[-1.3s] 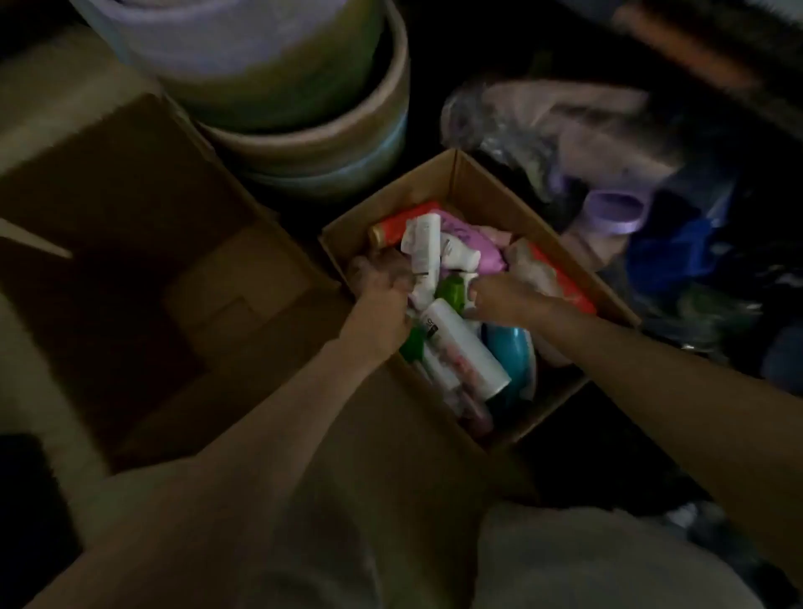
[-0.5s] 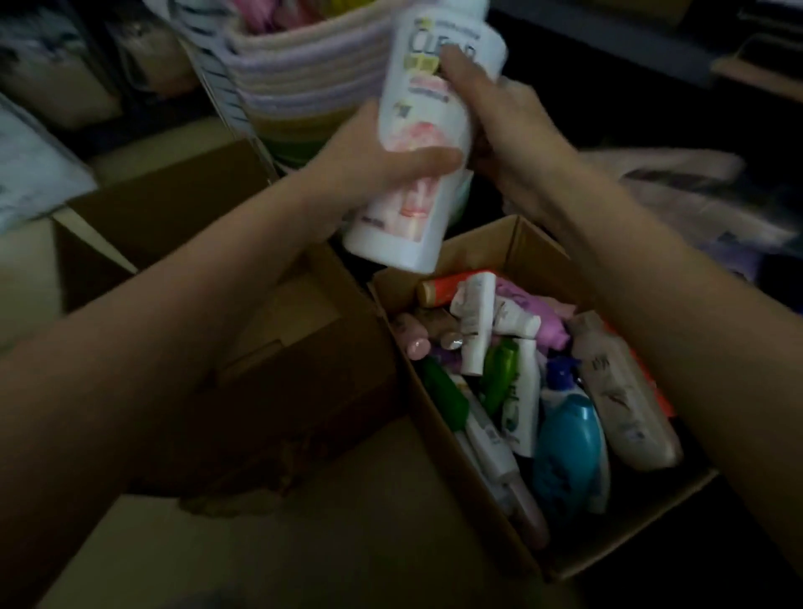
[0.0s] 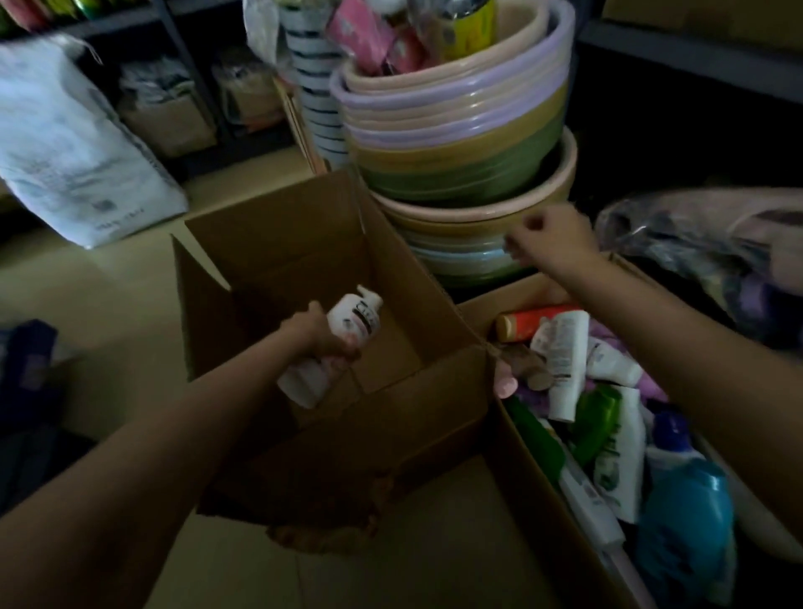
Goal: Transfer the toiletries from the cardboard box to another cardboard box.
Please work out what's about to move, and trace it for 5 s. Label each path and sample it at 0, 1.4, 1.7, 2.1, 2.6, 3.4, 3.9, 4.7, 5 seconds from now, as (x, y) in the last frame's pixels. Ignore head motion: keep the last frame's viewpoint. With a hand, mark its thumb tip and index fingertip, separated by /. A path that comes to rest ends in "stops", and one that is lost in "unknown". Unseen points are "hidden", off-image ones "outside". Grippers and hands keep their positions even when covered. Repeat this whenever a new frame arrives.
white Clear pump bottle: (329, 349) (361, 366) stops
large teal bottle: (684, 534) (684, 534) (684, 534) (690, 496) (658, 435) (696, 325) (314, 225) (360, 387) (388, 347)
large beige bottle: (765, 527) (765, 527) (765, 527) (765, 527) (773, 478) (720, 386) (388, 185) (407, 326) (410, 350)
left hand: (355, 356)/(316, 317) (635, 386)/(620, 342) (615, 454)/(617, 402) (671, 491)/(661, 442) (642, 417)/(624, 403) (740, 342)/(686, 260) (356, 211)/(312, 141) (362, 335)/(359, 313) (401, 205)/(388, 187)
right hand: (510, 233)/(504, 250) (640, 448)/(656, 426) (636, 497)/(648, 452) (638, 414)/(645, 385) (683, 343)/(685, 347) (690, 317)/(720, 315) (369, 136)/(405, 69) (368, 320)/(361, 315) (429, 213)/(422, 207)

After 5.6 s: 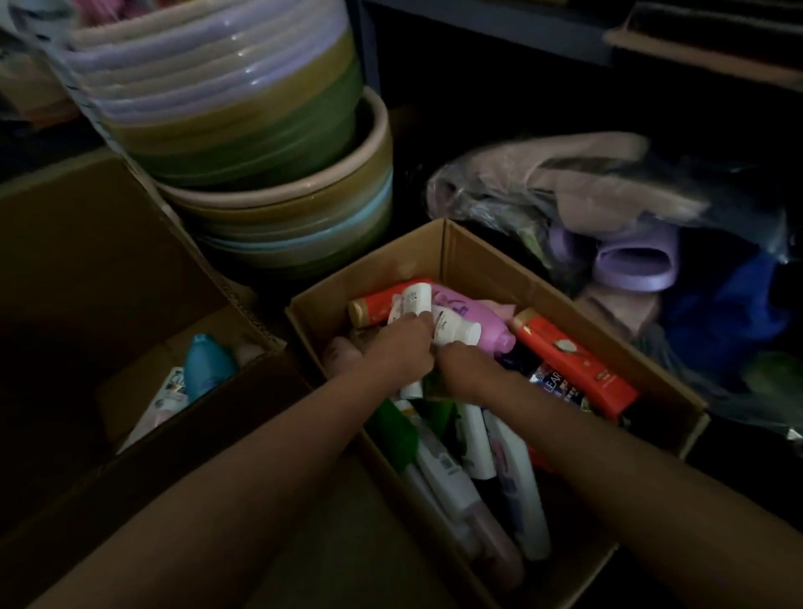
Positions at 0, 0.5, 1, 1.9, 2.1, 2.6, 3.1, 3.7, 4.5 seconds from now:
lime green bottle: (437, 414) (443, 394) (449, 385) (509, 338) (502, 349) (494, 344) (454, 139) outside (173, 407)
white bottle with green logo: (476, 439) (476, 439) (481, 433) (533, 379) (523, 388) (514, 382) (493, 217) (50, 254) (243, 398)
dark green bottle: (393, 433) (393, 433) (424, 468) (458, 512) (464, 518) (467, 525) (408, 302) outside (80, 468)
slim white bottle: (443, 471) (443, 471) (443, 471) (477, 488) (481, 494) (480, 485) (398, 195) outside (148, 444)
left hand: (432, 346)/(431, 322) (410, 420)/(413, 408) (412, 466)/(434, 443) (436, 511)/(457, 481) (442, 511)/(462, 478) (454, 527)/(466, 490) (460, 287)/(434, 254) (86, 285)/(54, 278) (148, 389)/(135, 384)
right hand: (426, 389)/(422, 357) (430, 407)/(453, 371) (426, 394)/(443, 377) (494, 316)/(505, 313) (482, 328)/(492, 320) (479, 322)/(492, 317) (443, 129)/(481, 106) outside (165, 374)/(166, 352)

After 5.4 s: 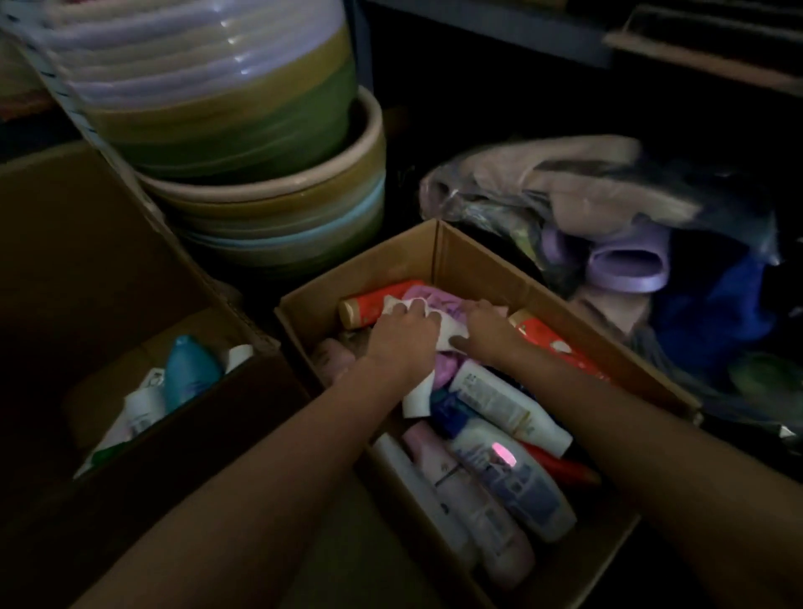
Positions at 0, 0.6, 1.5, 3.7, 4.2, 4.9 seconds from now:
white Pantene shampoo bottle: (448, 329) (464, 304) (458, 313) (145, 418) stops
red bottle with gold cap: (556, 347) (556, 347) (564, 382) (209, 379) stops
white conditioner bottle: (419, 383) (419, 383) (419, 383) (408, 384) (421, 285) (408, 311)
bright pink bottle: (439, 301) (439, 301) (439, 301) (456, 322) (465, 332) (470, 340)
left hand: (434, 341)/(436, 308) (482, 327)/(462, 278) (485, 302)/(462, 271) (457, 342)/(424, 323) (457, 272)/(407, 277) (442, 293)/(414, 306)
right hand: (447, 344)/(455, 312) (434, 270)/(449, 267) (496, 331)/(512, 314) (432, 337)/(445, 319) (446, 315)/(457, 299) (457, 346)/(461, 353)

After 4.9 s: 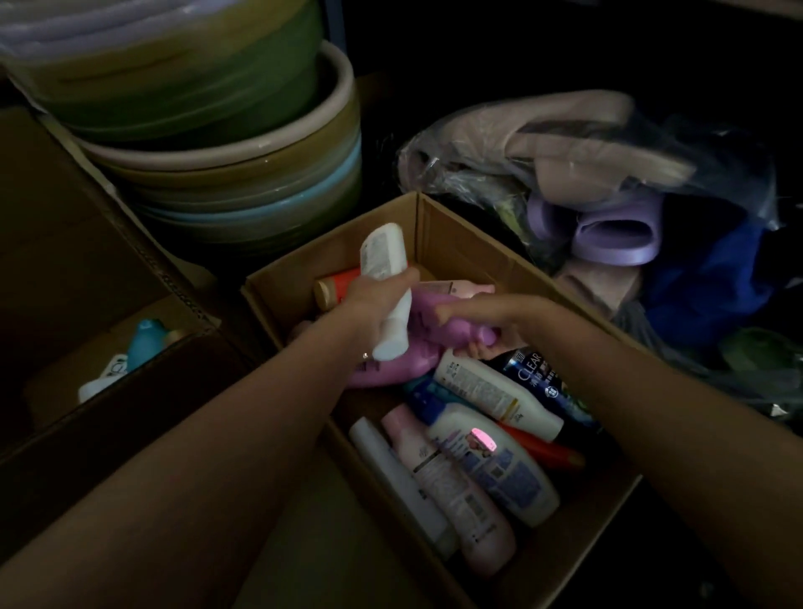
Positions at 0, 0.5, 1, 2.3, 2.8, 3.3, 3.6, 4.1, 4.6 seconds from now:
white conditioner bottle: (386, 291) outside (102, 384) (78, 368) (78, 368) (78, 368) (78, 368) hidden hidden
bright pink bottle: (449, 320) (13, 0) (97, 333) (145, 355) stops
white bottle with blue pump: (489, 456) (489, 456) hidden (492, 464) (488, 450) (411, 294) outside outside outside
white conditioner bottle with gold stripe: (498, 396) (498, 396) hidden (506, 405) (514, 414) (462, 202) outside outside outside
dark navy Clear bottle: (542, 383) (542, 383) (542, 383) (542, 383) (522, 319) (499, 247) outside outside outside
left hand: (417, 269)/(389, 286) outside (53, 359)/(43, 362) (436, 441)/(436, 402) (460, 408)/(456, 394) (427, 249)/(411, 226) outside outside outside
right hand: (433, 326)/(438, 334) (8, 24)/(67, 41) (57, 344)/(67, 337) (451, 392)/(460, 361) (462, 394)/(483, 366) (436, 185)/(454, 185) outside outside outside

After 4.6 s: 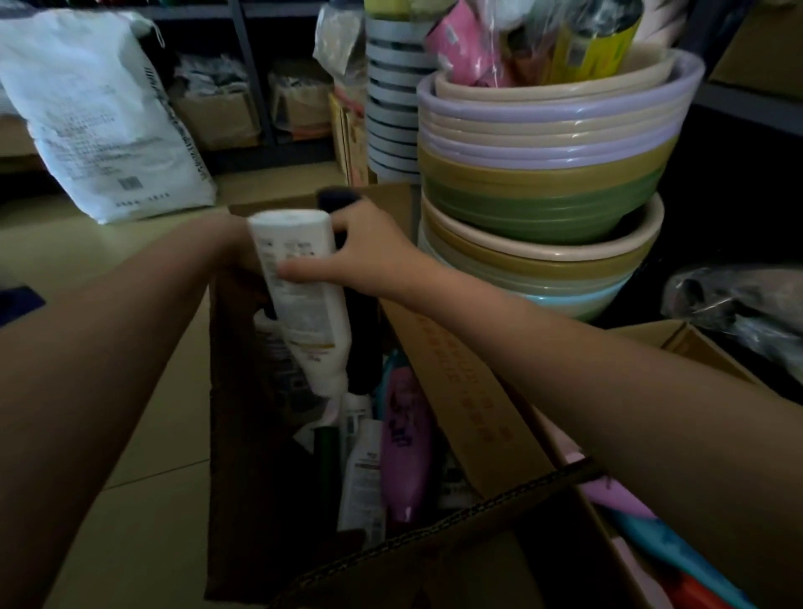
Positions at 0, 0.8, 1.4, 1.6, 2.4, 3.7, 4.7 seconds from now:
white bottle with blue pump: (286, 364) (346, 362) stops
white conditioner bottle with gold stripe: (305, 301) (431, 439) stops
dark navy Clear bottle: (355, 308) (446, 368) (446, 368) (446, 368) hidden hidden hidden
brown translucent bottle: (597, 442) (597, 442) (597, 442) hidden hidden (746, 351) (349, 419)
bright pink bottle with picture label: (714, 484) (714, 484) (714, 484) (714, 484) (689, 471) outside (435, 409)
bright pink Lux bottle: (615, 493) (615, 493) (615, 493) (615, 493) (615, 493) (767, 394) (416, 395)
left hand: (257, 272)/(258, 283) (371, 269)/(371, 271) outside/(794, 383) (707, 466)/(684, 454) (615, 438)/(616, 414) (738, 308)/(741, 306) (369, 297)/(368, 293)
right hand: (277, 269)/(309, 266) (383, 290)/(378, 284) (730, 413)/(724, 413) (706, 504)/(701, 479) (628, 443)/(646, 460) (766, 380)/outside (431, 371)/(408, 354)

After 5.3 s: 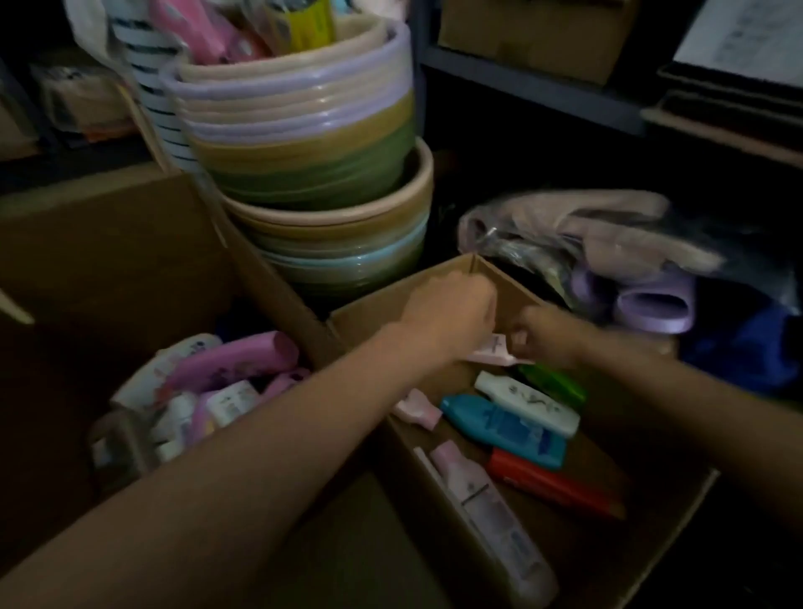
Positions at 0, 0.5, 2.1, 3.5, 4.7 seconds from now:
long red bottle with gold cap: (552, 483) (508, 463) (480, 438) (137, 429) hidden
flat teal bottle: (504, 429) (514, 424) (538, 488) (135, 340) hidden
small white Lux bottle: (528, 403) (528, 403) (512, 418) (174, 366) hidden
small green bottle: (552, 383) (552, 383) (552, 383) hidden (518, 378)
left hand: (489, 308)/(492, 315) (470, 418)/(470, 407) (474, 398)/(465, 409) (150, 320)/(161, 333) unknown
right hand: (510, 341)/(510, 349) (515, 473)/(517, 458) (484, 405)/(482, 408) (154, 300)/(156, 285) (524, 401)/(538, 388)

